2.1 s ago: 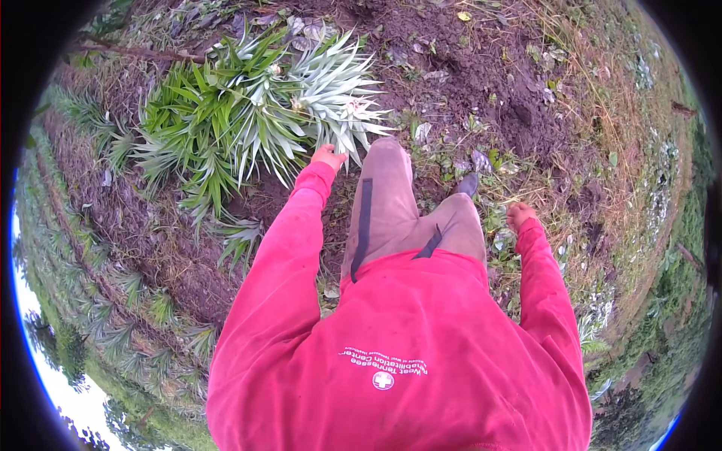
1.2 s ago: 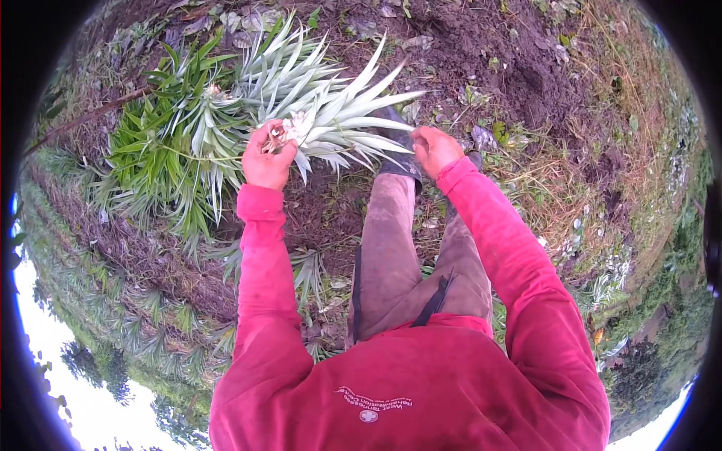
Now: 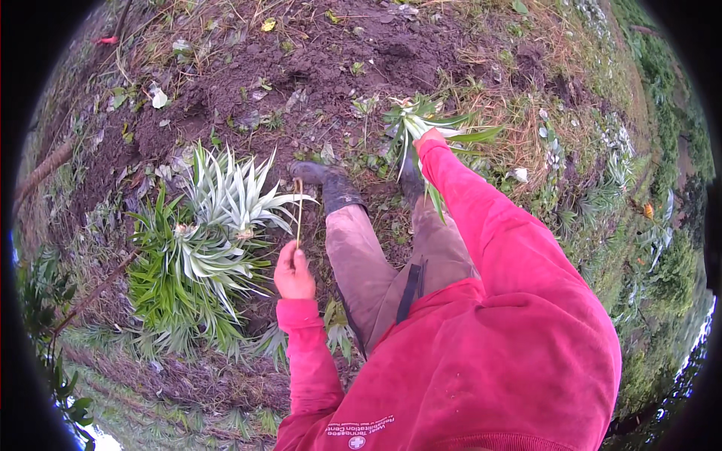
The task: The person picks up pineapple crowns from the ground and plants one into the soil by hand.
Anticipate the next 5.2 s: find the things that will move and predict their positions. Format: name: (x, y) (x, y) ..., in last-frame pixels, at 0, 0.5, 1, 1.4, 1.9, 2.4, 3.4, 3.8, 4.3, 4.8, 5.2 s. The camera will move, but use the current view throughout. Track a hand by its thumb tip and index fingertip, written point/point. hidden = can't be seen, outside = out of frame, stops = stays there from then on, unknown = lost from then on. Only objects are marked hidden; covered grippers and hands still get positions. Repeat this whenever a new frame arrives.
pale silvery pineapple crown: (420, 124) (402, 83) (410, 75) stops
yellow-green pineapple crown: (262, 211) (262, 211) (262, 211) (262, 202) (277, 196) (335, 107) (305, 88) stops
broad green pineapple crown: (217, 189) (217, 189) (217, 189) (217, 189) (217, 189) (217, 189) (217, 189) (213, 175) (187, 122) (205, 106) (205, 106)
long-leaved pineapple crown: hidden hidden hidden hidden hidden (237, 195) (237, 195) (237, 195) (237, 195) (244, 197) (256, 177)
left hand: (300, 251)/(299, 242) (358, 337)/(356, 334) (342, 261)/(338, 257) (243, 226)/(256, 227) (258, 220)/(254, 225) (265, 192)/(261, 190) (323, 207)/(310, 206) (321, 206)/(313, 205) (318, 204)/(310, 204) (325, 211)/(317, 210) (331, 217)/(322, 215)
right hand: (416, 144)/(424, 138) (404, 88)/(417, 87) (420, 176)/(421, 173) (408, 143)/(410, 140) (296, 196)/(266, 174) (318, 103)/(333, 92) (184, 187)/(182, 185) (212, 175)/(212, 172) (189, 128)/(194, 119) (241, 198)/(222, 182) (261, 177)/(256, 167)

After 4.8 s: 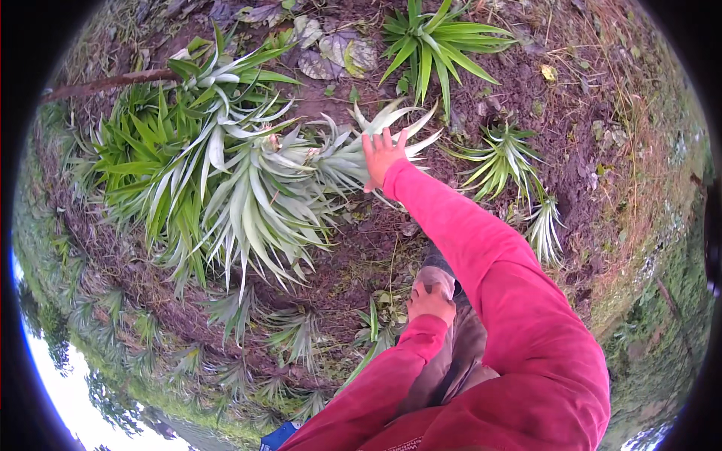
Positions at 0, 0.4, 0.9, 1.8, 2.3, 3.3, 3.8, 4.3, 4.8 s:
long-leaved pineapple crown: (355, 160) (394, 164) (534, 294) (563, 264) stops
large silvery pineapple crown: (257, 192) (257, 192) (257, 192) (257, 192) (280, 164) (538, 288) (575, 307) (588, 286) (588, 286)
spiky green pineapple crown: hidden hidden hidden hidden hidden hidden hidden (218, 166) (214, 112)
left hand: (448, 302)/(437, 286) (444, 307)/(433, 290) (438, 303)/(427, 283) (438, 296)/(425, 278) (271, 176)/(242, 176) (483, 373)/(493, 357) (379, 309)/(376, 295) (331, 285)/(313, 267) (184, 81)/(185, 86)
right hand: (369, 175)/(369, 133) (429, 202)/(434, 185) (548, 322)/(556, 326) outside outside (557, 348)/(553, 342) (598, 363)/(595, 366) (492, 300)/(495, 296) (448, 162)/(453, 149)

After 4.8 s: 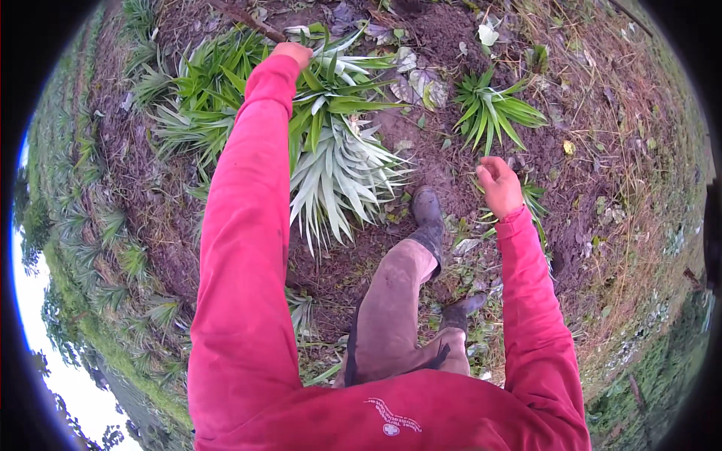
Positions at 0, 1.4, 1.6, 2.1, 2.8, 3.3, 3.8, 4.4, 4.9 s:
spiky green pineapple crown: (322, 85) (458, 222) (452, 220) (459, 90) (411, 0) stops
green and white pineapple crown: hidden hidden hidden (321, 184) (370, 191) (506, 230) (514, 344) (558, 385) (558, 385)
left hand: (314, 50)/(308, 55) (409, 242)/(420, 233) (357, 234)/(375, 226) (242, 232)/(256, 221) (331, 282)/(350, 275) (497, 389)/(501, 386) (478, 427)/(485, 425) (381, 275)/(385, 259) (380, 296)/(380, 287)
right hand: (479, 169)/(483, 163) (465, 239)/(452, 236) (465, 245)/(457, 244) (483, 118)/(467, 117) (463, 232)/(450, 232) (546, 347)/(533, 325) (526, 423)/(532, 412) (496, 398)/(488, 391) (502, 364)/(494, 361)

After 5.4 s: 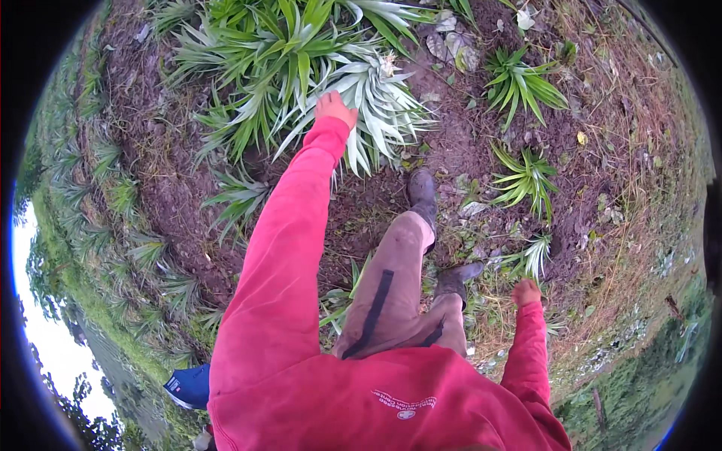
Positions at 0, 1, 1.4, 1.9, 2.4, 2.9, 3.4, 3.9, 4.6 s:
large grey-green pineapple crown: (363, 90) (485, 161) (524, 210) (517, 233) (532, 252) (539, 331) (440, 384) (380, 364) (379, 360)
thin-leaved pineapple crown: hidden (314, 114) (331, 116) (325, 114) (301, 176) (301, 189) (560, 228) (568, 361) (548, 379)
left hand: (354, 111)/(333, 90) (460, 231)/(462, 209) (327, 146)/(304, 146) (330, 134)/(320, 138) (300, 200)/(298, 196) (286, 192)/(282, 187) (524, 219)/(527, 195) (569, 359)/(572, 352) (544, 392)/(549, 386)
right hand: (524, 278)/(518, 277) (482, 191)/(477, 188) (518, 245)/(519, 239) (520, 259)/(533, 252) (533, 270)/(545, 267) (527, 346)/(532, 350) (435, 388)/(426, 391) (378, 372)/(365, 369) (382, 366)/(372, 359)

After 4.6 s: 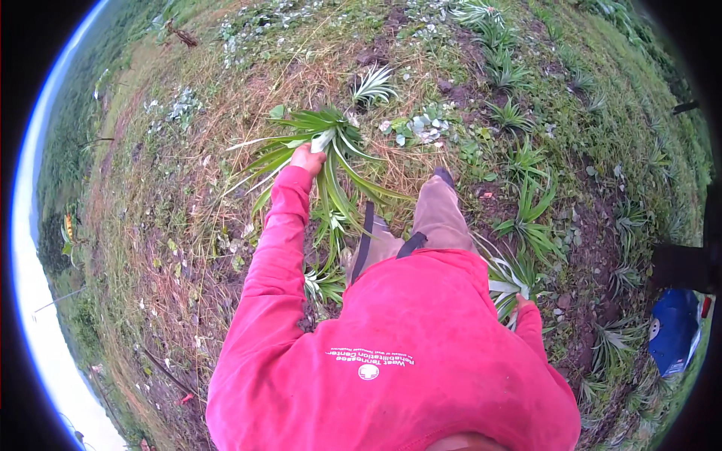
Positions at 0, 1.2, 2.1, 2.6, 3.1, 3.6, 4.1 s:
large grey-green pineapple crown: (513, 288) (525, 149) (275, 203) (277, 281) (263, 331) (245, 379) (262, 353)
thin-leaved pineapple crown: (322, 138) (407, 31) hidden hidden hidden hidden hidden
left hand: (323, 155)/(316, 147) (361, 328)/(367, 331) (441, 349)/(443, 345) (407, 376)/(409, 373) (386, 435)/(388, 432) (395, 398)/(399, 392) (361, 437)/(361, 435)
right hand: (514, 290)/(514, 301) (528, 146)/(537, 147) (273, 189)/(255, 183) (275, 273)/(260, 268) (256, 330)/(245, 323) (243, 375)/(235, 368) (259, 353)/(252, 342)

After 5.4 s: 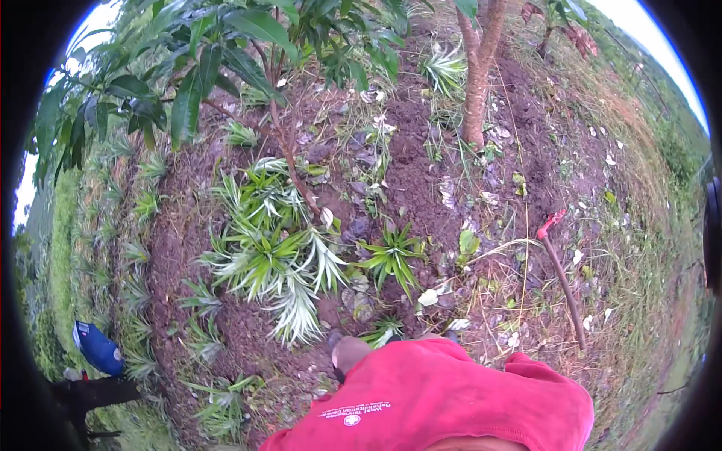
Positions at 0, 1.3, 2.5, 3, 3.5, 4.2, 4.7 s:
bushy green pineapple crown: (265, 250) (266, 231) (409, 271) (431, 214) (419, 239) (409, 71) (396, 85)
left hand: (322, 370)/(328, 373) (284, 327)/(288, 326) (401, 295)/(410, 291) (433, 264)/(433, 241) (428, 263)/(426, 255) (310, 371)/(312, 370) (318, 365)/(322, 362)
right hand: (509, 367)/(510, 363) (273, 221)/(286, 227) (429, 311)/(427, 306) (487, 254)/(482, 252) (439, 266)/(438, 255) (437, 89)/(445, 103) (421, 303)/(425, 306)

